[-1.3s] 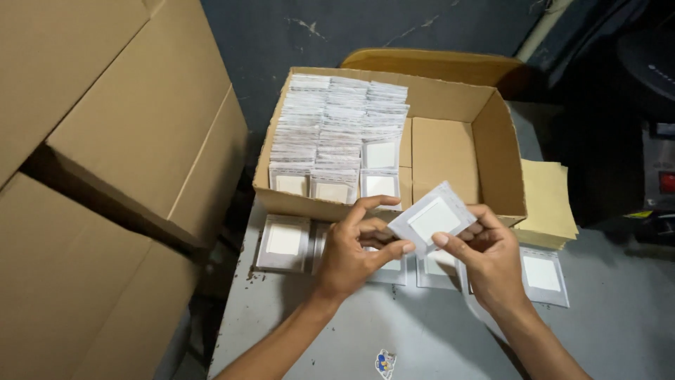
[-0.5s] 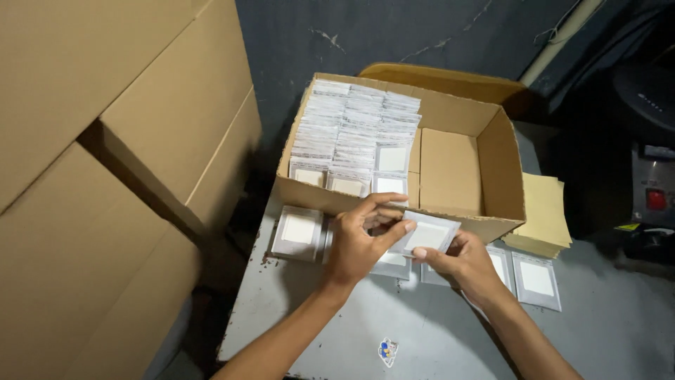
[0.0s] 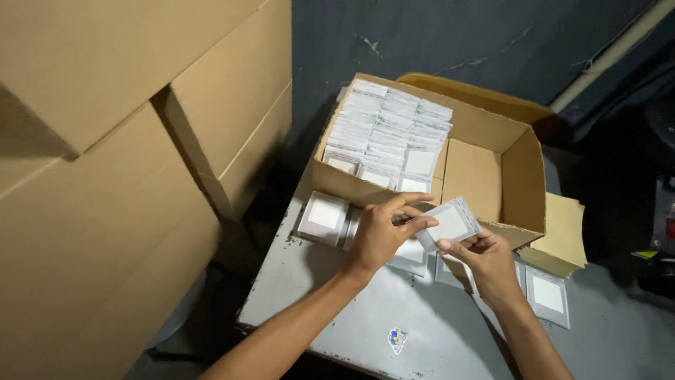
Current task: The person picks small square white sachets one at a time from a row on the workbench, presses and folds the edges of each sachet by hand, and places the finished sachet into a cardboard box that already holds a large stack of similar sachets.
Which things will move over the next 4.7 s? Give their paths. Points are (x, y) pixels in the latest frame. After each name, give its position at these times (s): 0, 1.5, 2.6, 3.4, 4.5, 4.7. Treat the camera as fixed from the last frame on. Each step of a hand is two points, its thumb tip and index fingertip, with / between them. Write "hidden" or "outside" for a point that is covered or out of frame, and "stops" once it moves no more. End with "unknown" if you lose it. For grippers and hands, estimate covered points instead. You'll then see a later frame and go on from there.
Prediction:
white square sachet: (447, 225) (321, 209) stops
left hand: (436, 220)/(435, 198) (299, 213)/(295, 201) (298, 213)/(297, 207) stops
right hand: (440, 244)/(448, 235) (332, 223)/(341, 216) (342, 225)/(342, 216) (338, 235)/(340, 220) (346, 243)/(341, 222) (345, 243)/(341, 222)

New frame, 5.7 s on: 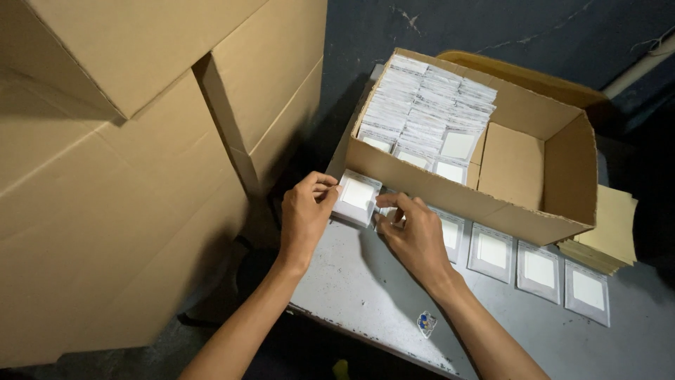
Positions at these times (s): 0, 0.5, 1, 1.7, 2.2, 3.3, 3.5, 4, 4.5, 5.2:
white square sachet: (448, 172) (448, 172) (448, 172) (448, 172) (451, 170) (450, 172) (451, 173) (459, 156) (533, 144) (522, 208)
left hand: (337, 189)/(338, 184) (338, 188)/(337, 185) (334, 183)/(334, 177) (421, 135)/(427, 127) (453, 129)/(452, 120) (447, 130)/(443, 119) (445, 130)/(443, 120) (446, 128)/(444, 116) (490, 124)/(479, 112) (514, 205)/(506, 203)
right hand: (383, 222)/(380, 205) (381, 222)/(380, 205) (431, 189)/(429, 173) (466, 179)/(481, 168) (445, 177)/(466, 177) (465, 189)/(457, 168) (467, 190)/(460, 163) (464, 159)/(462, 155) (535, 155)/(539, 148) (526, 222)/(513, 218)

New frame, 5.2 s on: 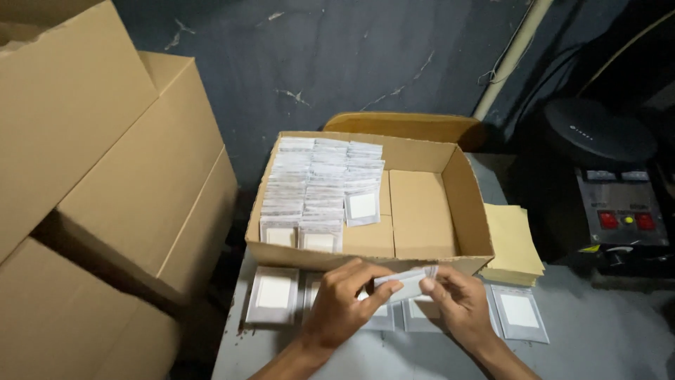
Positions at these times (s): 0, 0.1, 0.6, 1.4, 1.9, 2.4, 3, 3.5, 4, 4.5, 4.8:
white square sachet: (405, 285) (404, 286) (409, 278) (409, 286) (404, 292) (406, 301) (403, 284) (406, 287) (411, 279) (408, 290) (410, 290)
left hand: (398, 283)/(393, 280) (399, 282)/(389, 281) (386, 269)/(381, 268) (393, 274)/(383, 278) (396, 277)/(388, 277) (399, 282)/(385, 283) (397, 279)/(385, 278) (406, 291)/(392, 276) (402, 287)/(381, 286) (397, 281)/(387, 284) (398, 281)/(388, 283)
right hand: (425, 283)/(416, 278) (424, 285)/(420, 276) (424, 280)/(423, 273) (420, 281)/(422, 282) (410, 289)/(407, 292) (410, 292)/(407, 288) (412, 286)/(418, 292) (415, 285)/(411, 285) (414, 285)/(410, 278) (411, 285)/(409, 287) (414, 282)/(412, 287)

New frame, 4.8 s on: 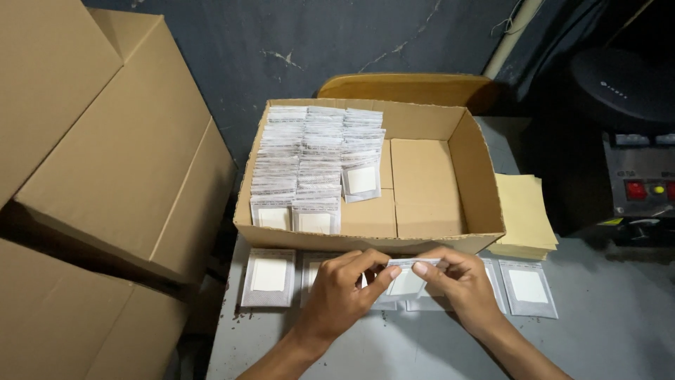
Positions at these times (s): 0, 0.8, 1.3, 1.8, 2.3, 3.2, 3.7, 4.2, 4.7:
white square sachet: (410, 279) (418, 272) (411, 282) (424, 278) (416, 286) (401, 277) (406, 267) (409, 267) (415, 257)
left hand: (397, 270)/(386, 271) (408, 287)/(382, 286) (400, 276)/(390, 268) (404, 279)/(392, 280) (402, 276)/(388, 282) (400, 275)/(387, 278) (399, 277)/(389, 268) (390, 280)/(371, 225) (405, 282)/(383, 231)
right hand: (415, 266)/(413, 271) (417, 275)/(422, 264) (409, 286)/(416, 273) (426, 266)/(427, 269) (423, 266)/(422, 271) (414, 275)/(415, 272) (423, 273)/(428, 256) (456, 280)/(437, 277) (436, 259)/(453, 222)

